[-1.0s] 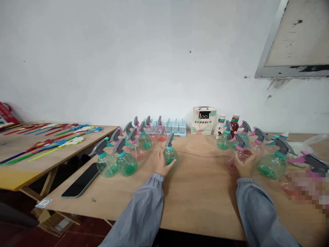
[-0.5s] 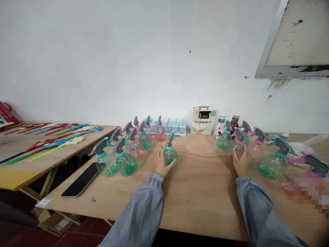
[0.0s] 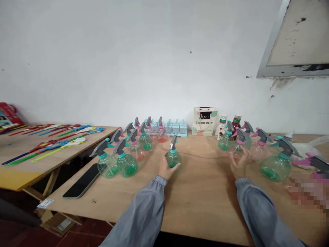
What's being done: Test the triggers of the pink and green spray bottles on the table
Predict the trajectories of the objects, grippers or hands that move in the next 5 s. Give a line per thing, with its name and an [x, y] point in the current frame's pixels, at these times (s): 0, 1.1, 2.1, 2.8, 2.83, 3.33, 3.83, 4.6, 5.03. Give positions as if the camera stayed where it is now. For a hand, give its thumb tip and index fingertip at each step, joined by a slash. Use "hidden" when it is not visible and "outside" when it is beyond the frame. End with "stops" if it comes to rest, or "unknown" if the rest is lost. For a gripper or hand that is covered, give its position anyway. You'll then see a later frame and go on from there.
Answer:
green spray bottle: [173, 155] [199, 169] [200, 175] [198, 176] [197, 177] [196, 176] [195, 174] [235, 165] [253, 161]
pink spray bottle: [161, 132] hidden [169, 153] stops

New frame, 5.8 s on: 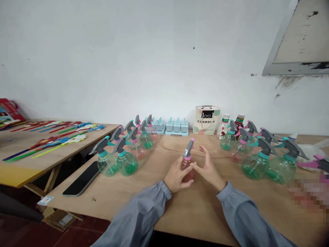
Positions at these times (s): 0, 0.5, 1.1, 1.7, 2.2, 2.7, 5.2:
pink spray bottle: [187, 165] [199, 168] [201, 174] [199, 179] [198, 180] [199, 180] [283, 188]
green spray bottle: [126, 160] [126, 160] [157, 158] [165, 157] [165, 157] [166, 157] [173, 160]
left hand: [191, 181]/[195, 164] [124, 155]/[112, 154] [159, 160]/[153, 151] [169, 162]/[160, 150] [169, 162]/[161, 150] [169, 162]/[161, 150] [175, 165]/[167, 152]
right hand: [192, 162]/[200, 147] [199, 153]/[200, 152] [199, 154]/[197, 155] [198, 156]/[195, 156] stops

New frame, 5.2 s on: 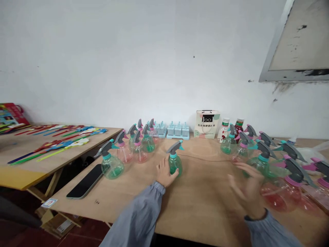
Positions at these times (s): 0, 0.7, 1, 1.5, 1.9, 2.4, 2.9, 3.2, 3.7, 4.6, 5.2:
green spray bottle: [174, 163] [190, 167] [193, 171] [201, 180] [199, 180] [197, 184] [197, 181] [197, 177] [210, 162] [216, 158] [213, 139]
pink spray bottle: [139, 149] [138, 147] [143, 151] [166, 157] [167, 156] stops
left hand: [177, 168]/[169, 154] [144, 150]/[130, 146] [149, 154]/[138, 149] [171, 167]/[162, 152] [171, 168]/[163, 151] [171, 168]/[163, 151] [171, 168]/[163, 151] [171, 168]/[163, 151] [172, 168]/[164, 151] stops

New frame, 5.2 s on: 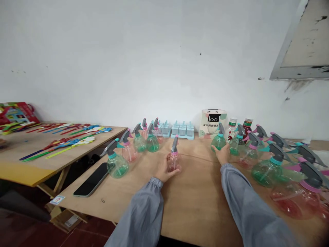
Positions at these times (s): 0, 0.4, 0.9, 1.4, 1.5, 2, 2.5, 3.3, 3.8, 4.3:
pink spray bottle: [174, 158] [177, 160] [199, 173] [204, 175] [205, 174] [207, 176] [207, 179] stops
green spray bottle: [152, 141] [152, 141] [152, 141] [152, 139] [154, 141] [170, 159] stops
left hand: [178, 170]/[171, 153] [182, 173]/[174, 154] [167, 152]/[160, 144] [158, 141]/[146, 133] [160, 143]/[150, 137] [175, 160]/[165, 151] [175, 162]/[167, 151] stops
right hand: [212, 143]/[225, 142] [199, 154]/[206, 145] [194, 163]/[194, 156] [195, 162]/[202, 165] [197, 160]/[202, 164] [205, 158]/[202, 157] [205, 160]/[202, 158] [204, 162]/[200, 158] [204, 162]/[204, 159] [205, 161]/[202, 156]

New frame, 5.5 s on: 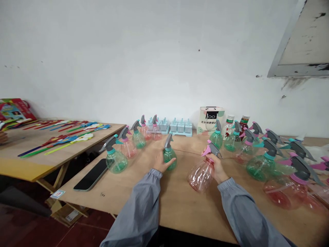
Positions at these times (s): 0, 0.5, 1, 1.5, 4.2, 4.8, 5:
pink spray bottle: [202, 172] [224, 160] [226, 157] [227, 153] [224, 148] stops
green spray bottle: [169, 155] [169, 155] [169, 155] [169, 155] [204, 168] [203, 174] [202, 172]
pink spray bottle: [155, 130] [155, 130] [155, 130] [155, 130] [172, 155] stops
left hand: [173, 159]/[167, 146] [174, 158]/[167, 146] [174, 158]/[167, 146] [174, 158]/[167, 146] [178, 165]/[170, 151] [179, 168]/[171, 154] [178, 168]/[171, 154]
right hand: [205, 154]/[204, 153] [221, 145]/[225, 141] [222, 149]/[232, 146] [221, 155]/[232, 148] [206, 152]/[200, 150] [205, 155]/[198, 152] [206, 153]/[202, 154]

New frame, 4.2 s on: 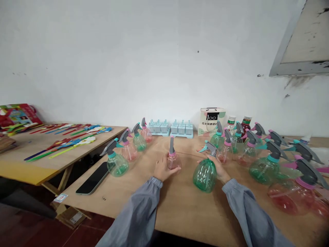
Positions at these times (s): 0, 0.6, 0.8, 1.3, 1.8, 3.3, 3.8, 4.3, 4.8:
green spray bottle: [205, 172] [203, 178] [203, 176] [203, 178] [203, 178] [239, 167] [237, 166] stops
right hand: [207, 154]/[201, 152] [205, 158]/[199, 155] [206, 156]/[203, 156] [206, 158]/[201, 155] [205, 158]/[201, 154] [242, 155]/[246, 153] [236, 153]/[247, 150] [237, 154]/[250, 151] [247, 162]/[262, 157]

